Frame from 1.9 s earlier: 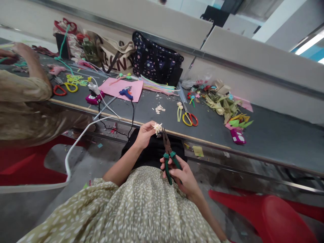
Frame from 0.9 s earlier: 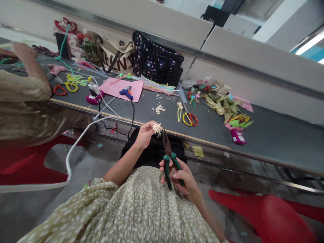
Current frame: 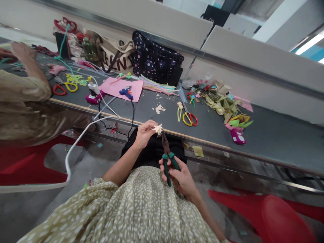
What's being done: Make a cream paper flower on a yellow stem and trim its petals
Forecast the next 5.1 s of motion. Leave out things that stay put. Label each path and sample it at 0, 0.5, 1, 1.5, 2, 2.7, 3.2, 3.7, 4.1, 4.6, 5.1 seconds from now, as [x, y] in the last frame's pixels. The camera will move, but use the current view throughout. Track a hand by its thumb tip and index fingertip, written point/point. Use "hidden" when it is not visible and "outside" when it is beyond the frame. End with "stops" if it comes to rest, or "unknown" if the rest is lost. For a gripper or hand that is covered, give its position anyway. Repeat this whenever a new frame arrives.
right hand: [168, 171]/[169, 166] [169, 173]/[169, 166] [169, 173]/[169, 166] [168, 169]/[169, 165] [168, 170]/[168, 164] [169, 173]/[169, 166] [170, 173]/[170, 167] [168, 173]/[169, 165] [171, 175]/[169, 167] [172, 177]/[170, 168] [168, 172]/[169, 167]

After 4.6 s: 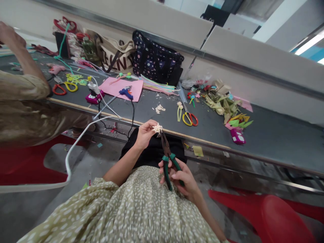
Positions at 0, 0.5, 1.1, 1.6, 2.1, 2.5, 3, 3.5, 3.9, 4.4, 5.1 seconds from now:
right hand: [171, 177]/[170, 168] [168, 172]/[169, 167] [168, 173]/[169, 166] [167, 167]/[168, 166] [168, 172]/[168, 166] [167, 167]/[168, 166] [169, 172]/[168, 166] [169, 173]/[169, 166] [170, 176]/[170, 167] stops

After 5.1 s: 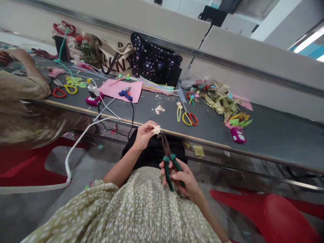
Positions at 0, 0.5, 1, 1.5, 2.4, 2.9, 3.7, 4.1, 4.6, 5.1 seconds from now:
right hand: [172, 178]/[171, 169] [170, 174]/[171, 168] [172, 178]/[170, 168] [173, 178]/[172, 168] [170, 175]/[170, 168] [169, 172]/[170, 168] [169, 172]/[170, 167] [168, 170]/[168, 167] [171, 176]/[171, 167] [173, 178]/[171, 168]

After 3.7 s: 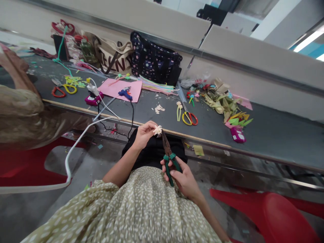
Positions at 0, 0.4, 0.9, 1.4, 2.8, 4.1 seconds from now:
right hand: [169, 171]/[170, 167] [168, 170]/[168, 166] [171, 175]/[171, 167] [173, 178]/[171, 168] [169, 172]/[171, 168] [169, 172]/[168, 166]

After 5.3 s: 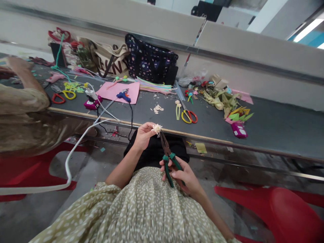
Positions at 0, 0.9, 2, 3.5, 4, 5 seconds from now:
right hand: [171, 175]/[171, 167] [176, 179]/[173, 169] [176, 179]/[173, 169] stops

